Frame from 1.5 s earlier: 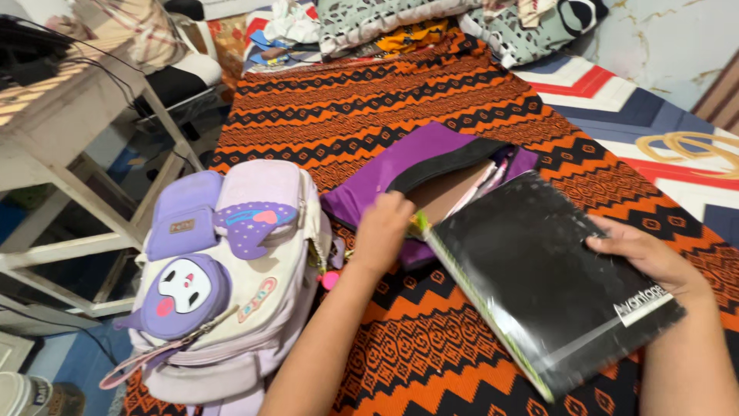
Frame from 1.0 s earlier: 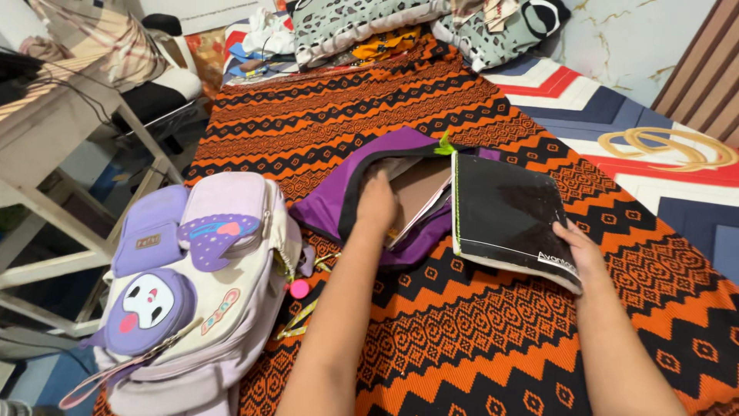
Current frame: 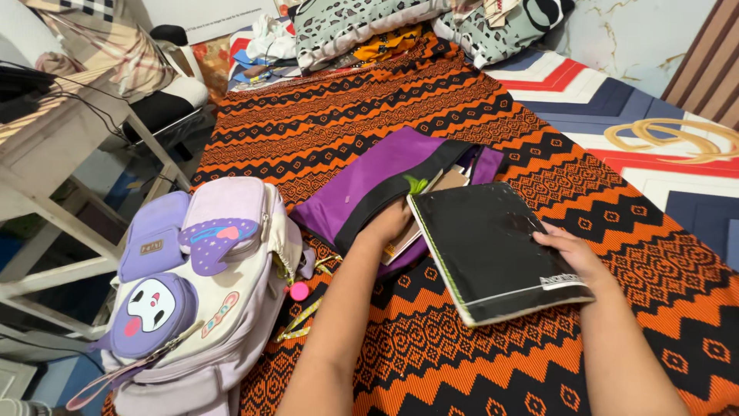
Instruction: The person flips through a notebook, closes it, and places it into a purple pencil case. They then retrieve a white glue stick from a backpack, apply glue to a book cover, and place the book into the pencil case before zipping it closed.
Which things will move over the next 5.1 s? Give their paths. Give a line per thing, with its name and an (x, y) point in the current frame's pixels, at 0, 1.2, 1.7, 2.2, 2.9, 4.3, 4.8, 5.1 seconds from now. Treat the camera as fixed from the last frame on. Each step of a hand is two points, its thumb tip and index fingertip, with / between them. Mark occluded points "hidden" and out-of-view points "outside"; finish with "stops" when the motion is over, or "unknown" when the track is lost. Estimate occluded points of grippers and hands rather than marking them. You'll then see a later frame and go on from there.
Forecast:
black Avantage notebook: (494, 250) (536, 192) (478, 223) (453, 229) stops
brown Writing notebook: (406, 231) (420, 155) (387, 221) (366, 234) (358, 236) stops
purple fabric zip bag: (381, 187) (342, 185) stops
lilac and cream cartoon backpack: (199, 289) (199, 289) (199, 289) (181, 300) (247, 313) (222, 317) stops
left hand: (416, 201)/(410, 184) (381, 188)/(378, 195) (435, 232)/(433, 234) (245, 265)/(240, 209) (285, 234)/(277, 221) (203, 180)/(193, 180) (212, 188)/(202, 188) (221, 190)/(210, 190)
right hand: (539, 235)/(530, 225) (572, 215)/(578, 195) (530, 224)/(531, 216) (383, 235)/(368, 213) (329, 253)/(337, 258) (258, 281)/(252, 269) (224, 247)/(212, 241) (234, 245)/(227, 240)

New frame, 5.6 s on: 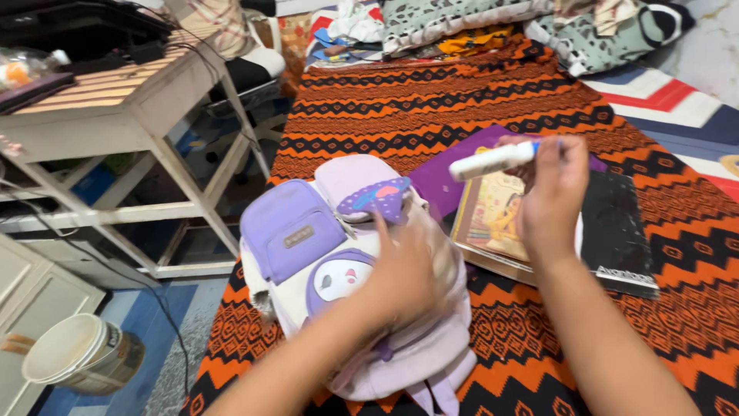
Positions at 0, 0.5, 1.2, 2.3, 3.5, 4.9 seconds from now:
lilac and cream cartoon backpack: (352, 272) (328, 257) (319, 246) stops
white glue bottle with blue cap: (494, 159) (507, 187) (475, 215) (484, 211) (454, 211) (466, 231)
left hand: (451, 290)/(442, 242) (358, 268)/(382, 261) (466, 183)/(477, 177) (461, 187)/(478, 184) (466, 196)/(482, 191) (473, 209)/(485, 221)
right hand: (543, 147)/(534, 151) (541, 160)/(541, 167) (494, 203)/(471, 214) (504, 204)/(476, 210) (477, 179)/(487, 184) (485, 205)/(488, 201)

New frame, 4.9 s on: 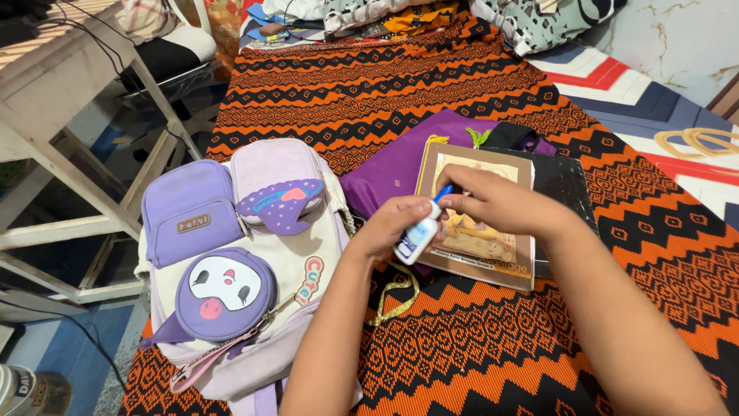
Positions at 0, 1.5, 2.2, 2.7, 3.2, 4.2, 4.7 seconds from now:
brown Writing notebook: (477, 222) (477, 222) (475, 215) (454, 201) stops
white glue bottle with blue cap: (419, 232) (427, 206) (508, 150) (544, 161) (504, 194) (481, 214) (483, 207)
left hand: (424, 206)/(439, 217) (417, 187)/(442, 186) (472, 241)/(465, 215) (443, 260)/(449, 226) (416, 201)/(413, 211) stops
right hand: (437, 201)/(440, 197) (439, 205)/(420, 216) (516, 170)/(506, 166) (539, 163)/(559, 164) (503, 193)/(506, 187) (483, 212)/(485, 200) (481, 213)/(481, 204)

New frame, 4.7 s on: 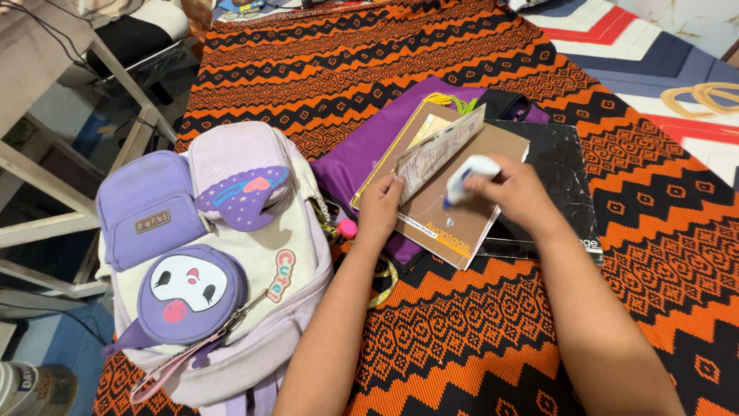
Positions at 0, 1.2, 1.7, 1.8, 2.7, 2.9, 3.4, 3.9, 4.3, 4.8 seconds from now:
white glue bottle with blue cap: (471, 179) (515, 122) (460, 171) (440, 171) (574, 157) (484, 184) (445, 191) (533, 136) (513, 171) (526, 126)
left hand: (401, 178)/(398, 194) (407, 174)/(407, 186) (413, 176)/(410, 187) (415, 176)/(414, 186) (427, 195)/(427, 188) (419, 186)/(419, 184) (410, 180)/(413, 187) (420, 190)/(418, 188) stops
right hand: (468, 186)/(469, 176) (505, 128)/(515, 122) (455, 180)/(458, 162) (437, 185)/(440, 168) (593, 150)/(582, 146) (485, 186)/(486, 177) (442, 202)/(443, 185) (524, 135)/(532, 134) (510, 171)/(513, 161) (520, 127)/(534, 125)

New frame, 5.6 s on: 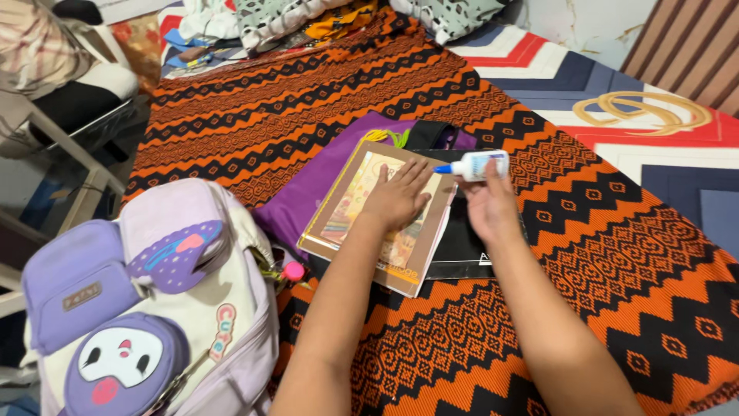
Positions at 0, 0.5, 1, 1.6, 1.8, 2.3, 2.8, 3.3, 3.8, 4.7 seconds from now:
brown Writing notebook: (379, 216) (379, 216) (379, 216) (379, 216) (379, 216) (379, 216) (380, 223) (380, 229) (370, 230) (370, 230)
white glue bottle with blue cap: (478, 165) (460, 163) (456, 166) (455, 167) (458, 164) (463, 164) (465, 163) (458, 163) (376, 190) (366, 196)
left hand: (430, 193)/(432, 164) (422, 261)/(428, 224) (386, 264)/(379, 271) (410, 217)/(386, 185) (381, 224)/(350, 195) (401, 199)/(372, 167) (443, 241)/(432, 199) (421, 313)/(410, 271) (341, 171)/(360, 160) (333, 172)/(356, 168)
right hand: (495, 162)/(485, 157) (472, 161)/(465, 159) (470, 162)/(464, 162) (467, 165)/(463, 163) (468, 164)/(465, 162) (482, 163)/(464, 163) (482, 163)/(463, 163) (475, 161)/(466, 161) (384, 196)/(375, 182) (371, 209)/(369, 192)

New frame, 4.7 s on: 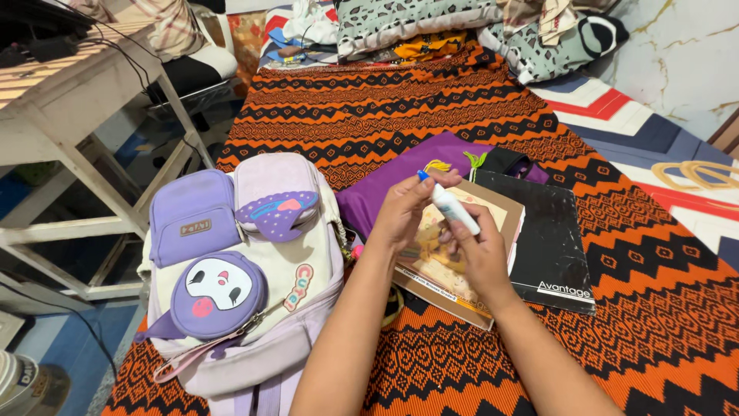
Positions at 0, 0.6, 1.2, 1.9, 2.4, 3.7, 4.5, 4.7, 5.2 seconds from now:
lilac and cream cartoon backpack: (245, 275) (247, 273) (256, 278) (258, 273) (261, 259) (246, 265) stops
white glue bottle with blue cap: (451, 208) (443, 239) (301, 188) hidden hidden hidden hidden hidden hidden
left hand: (428, 180)/(447, 181) (320, 245)/(331, 186) (292, 159)/(299, 156) (242, 183)/(258, 172) (238, 198)/(263, 175) (268, 234)/(282, 185) (273, 218)/(272, 198) (270, 223)/(276, 190) (286, 209)/(298, 193)
right hand: (454, 221)/(452, 205) (436, 238)/(431, 225) (311, 203)/(292, 187) (248, 229)/(233, 210) (252, 223)/(249, 214) (269, 262)/(263, 254) (277, 236)/(271, 226) (278, 236)/(270, 224) (269, 236)/(267, 228)

